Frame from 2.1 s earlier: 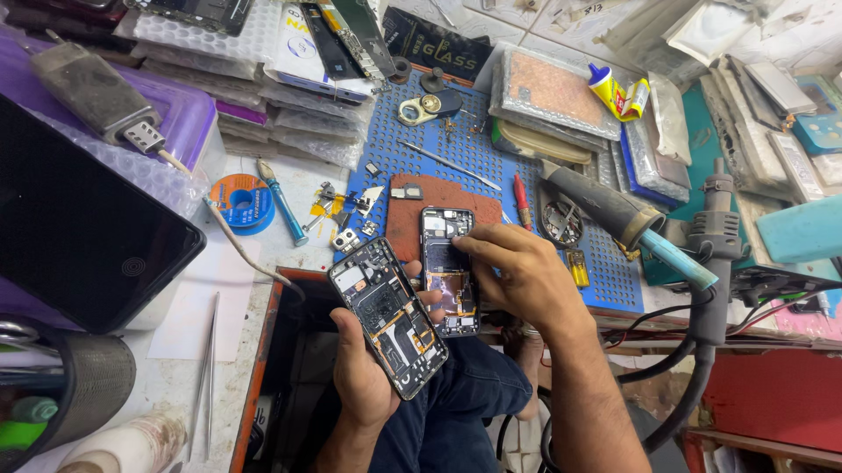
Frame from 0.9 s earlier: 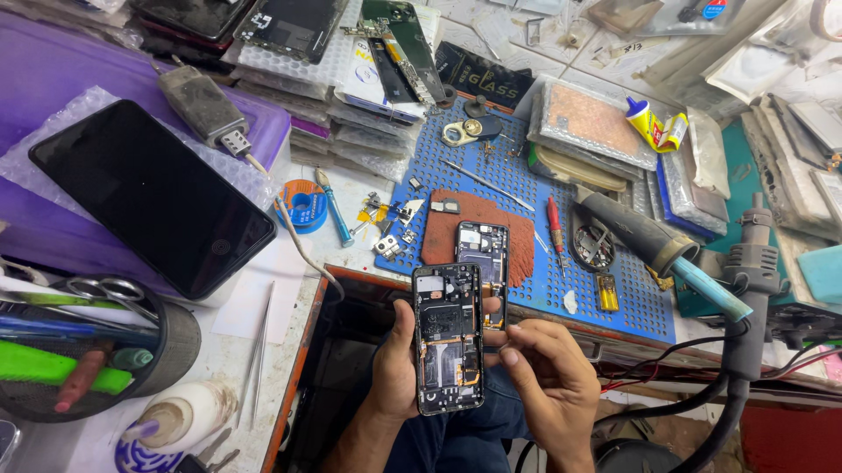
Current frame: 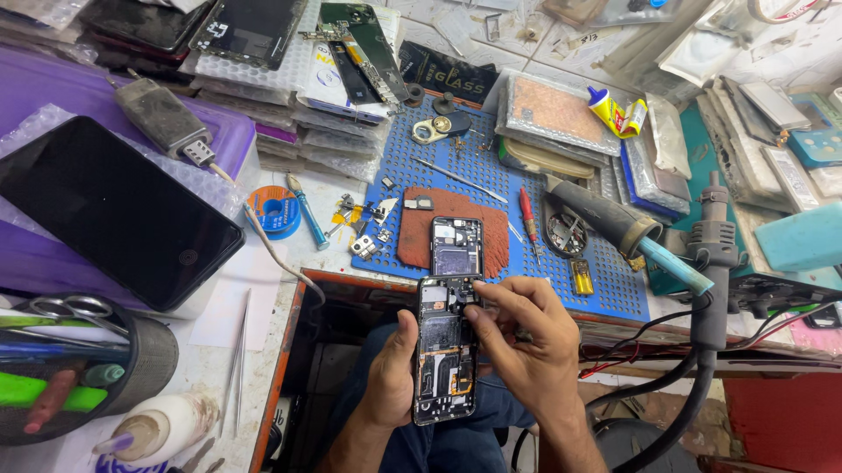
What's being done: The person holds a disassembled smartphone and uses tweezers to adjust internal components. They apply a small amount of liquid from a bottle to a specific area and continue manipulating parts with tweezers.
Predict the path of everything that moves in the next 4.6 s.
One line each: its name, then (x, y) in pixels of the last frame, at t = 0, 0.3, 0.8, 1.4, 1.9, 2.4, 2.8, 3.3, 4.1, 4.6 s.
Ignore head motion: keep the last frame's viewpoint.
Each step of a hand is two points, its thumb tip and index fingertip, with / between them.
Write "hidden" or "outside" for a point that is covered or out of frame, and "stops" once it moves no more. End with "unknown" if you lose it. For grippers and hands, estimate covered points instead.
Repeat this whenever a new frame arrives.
black phone midframe with white strip and orange flex cables: (446, 349) (448, 349) (453, 360) (471, 374) (472, 374) (472, 374) (472, 375) (473, 379) stops
left hand: (398, 313)/(470, 308) (401, 308)/(472, 313) (413, 313)/(482, 328) (446, 326)/(501, 341) (449, 327)/(502, 340) (449, 328)/(503, 341) (448, 327)/(501, 343) stops
right hand: (472, 315)/(481, 286) (477, 294)/(479, 280) (486, 310)/(488, 294) (506, 331)/(510, 312) (507, 331)/(510, 313) (507, 332)/(512, 312) (505, 337)/(515, 314) (509, 329)/(511, 311) stops

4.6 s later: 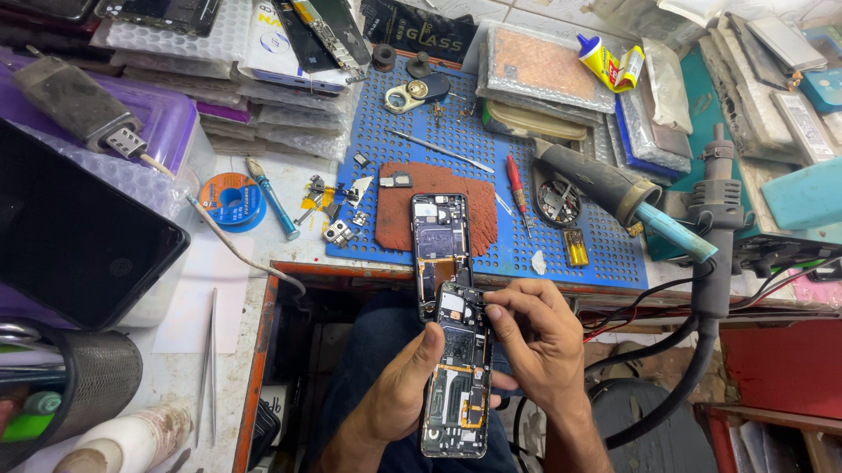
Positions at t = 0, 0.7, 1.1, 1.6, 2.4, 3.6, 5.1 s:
black phone midframe with white strip and orange flex cables: (458, 371) (467, 383) (468, 386) (468, 387) (466, 387) (463, 367) (463, 370)
left hand: (428, 323)/(485, 329) (448, 354)/(488, 317) (460, 360)/(481, 306) (433, 342)/(499, 347) (429, 335)/(493, 354) (426, 311)/(500, 325) (434, 316)/(498, 326)
right hand: (491, 309)/(491, 295) (485, 318)/(509, 277) (476, 319)/(520, 267) (491, 308)/(516, 257) (492, 305)/(515, 255) (518, 303)/(529, 270) (526, 318)/(540, 281)

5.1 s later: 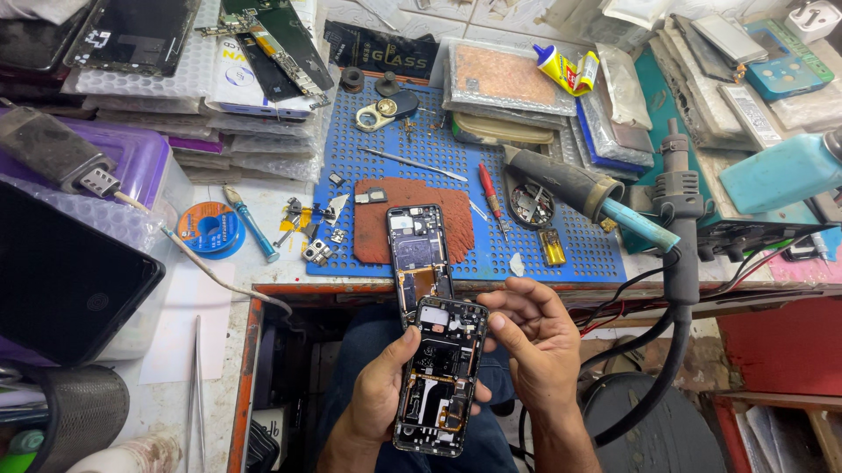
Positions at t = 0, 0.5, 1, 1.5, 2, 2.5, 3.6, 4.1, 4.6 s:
black phone midframe with white strip and orange flex cables: (441, 376) (441, 377) (425, 380) (367, 375) (329, 326) (322, 318) (327, 322) stops
small thin metal blade: (479, 210) (479, 210) (479, 210) (479, 210) (468, 204) (509, 208) (418, 318) stops
left hand: (408, 325)/(472, 330) (409, 328)/(470, 336) (338, 348)/(426, 298) (456, 397)/(380, 320) (344, 371)/(252, 285) (327, 367)/(247, 279) (327, 362)/(258, 279) (331, 360)/(265, 281) (335, 363)/(265, 281)
right hand: (500, 319)/(511, 283) (498, 321)/(509, 285) (494, 328)/(489, 306) (459, 324)/(448, 300) (473, 209)/(480, 204) (492, 200)/(507, 194) (437, 332)/(429, 318) stops

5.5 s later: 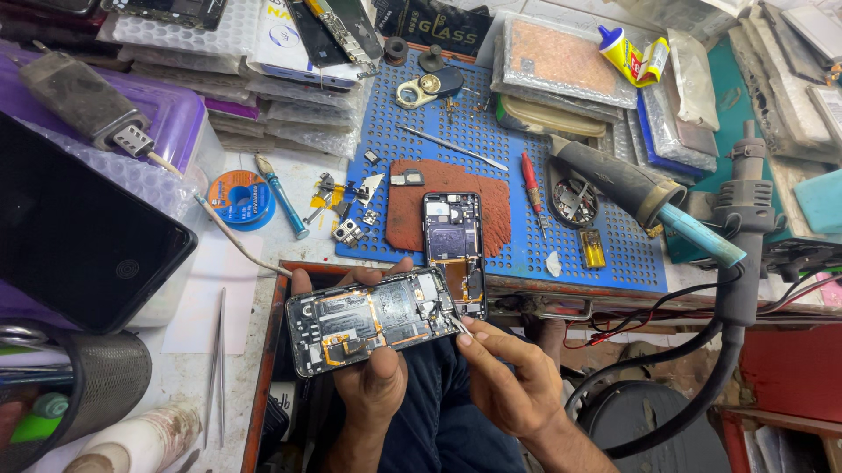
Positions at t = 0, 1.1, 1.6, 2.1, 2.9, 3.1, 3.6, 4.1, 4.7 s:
black phone midframe with white strip and orange flex cables: (372, 321) (377, 324) (376, 326) (379, 330) (379, 330) (379, 331) (363, 331) (370, 333) (355, 322)
small thin metal blade: (459, 325) (466, 327) (470, 326) (466, 325) (466, 328) (466, 329) (533, 257) (517, 249) (496, 266)
left hand: (378, 365)/(302, 273) (375, 372)/(311, 274) (374, 375)/(304, 273) (385, 381)/(307, 281) (384, 381)/(307, 282) (383, 381)/(306, 282) (395, 379)/(289, 293) (403, 391)/(304, 293) (376, 372)/(287, 284)
right hand: (475, 339)/(464, 334) (466, 344)/(463, 338) (485, 342)/(483, 334) (487, 342)/(477, 332) (484, 340)/(474, 340) (486, 340)/(476, 339) (535, 264)/(546, 255) (524, 269)/(526, 252) (498, 312)/(506, 299)

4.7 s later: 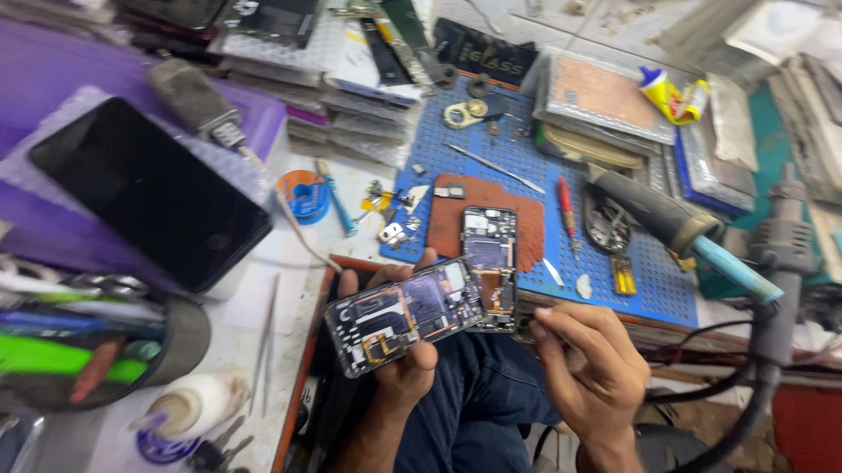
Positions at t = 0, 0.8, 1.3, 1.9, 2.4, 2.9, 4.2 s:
black phone midframe with white strip and orange flex cables: (405, 315) (371, 318) (384, 314) (420, 359) (434, 377) (436, 374) (408, 349)
white squeeze bottle with purple needle tip: (197, 403) (171, 444) (593, 276) (561, 267) (536, 271) (529, 271) (629, 247)
left hand: (423, 362)/(347, 276) (398, 356)/(355, 258) (373, 375)/(336, 257) (469, 444)/(388, 296) (460, 451)/(428, 307) (460, 450)/(432, 304) (411, 427)/(394, 285)
right hand: (537, 323)/(546, 310) outside/(174, 404) (566, 308)/(614, 245) (554, 290)/(544, 267) (518, 314)/(503, 291) (508, 324)/(491, 296) (601, 269)/(612, 259)

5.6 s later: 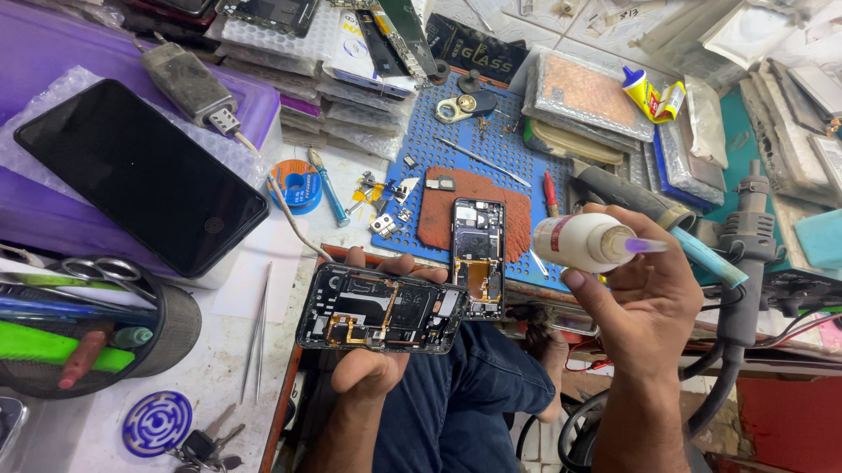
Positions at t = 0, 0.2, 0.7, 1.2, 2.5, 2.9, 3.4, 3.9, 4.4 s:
black phone midframe with white strip and orange flex cables: (380, 310) (388, 303) (380, 309) (406, 308) (537, 240) (487, 305) (476, 346) (505, 381) (549, 361)
opened phone chassis with copper patch: (478, 259) (478, 259) (478, 259) (478, 259) (495, 258) (492, 239) stops
white squeeze bottle with purple needle tip: (585, 242) (538, 245) (163, 415) (188, 392) hidden hidden hidden hidden hidden
small thin metal blade: (538, 263) (538, 263) (538, 263) (538, 263) (538, 263) (538, 263) (545, 263) (570, 282) (607, 316)
left hand: (340, 377)/(362, 249) (362, 363)/(368, 250) (428, 342)/(333, 260) (449, 333)/(361, 275) (519, 323)/(476, 236) (456, 340)/(411, 240) (416, 295)/(500, 284) (466, 313)/(552, 343) (517, 300)/(583, 327)
right hand: (574, 274)/(618, 217) (547, 273)/(572, 211) (170, 460)/(178, 368) (295, 433)/(289, 375) (551, 276)/(562, 264) (504, 347)/(519, 341) (561, 281)/(567, 267) (564, 269)/(575, 269) (615, 338)/(623, 324)

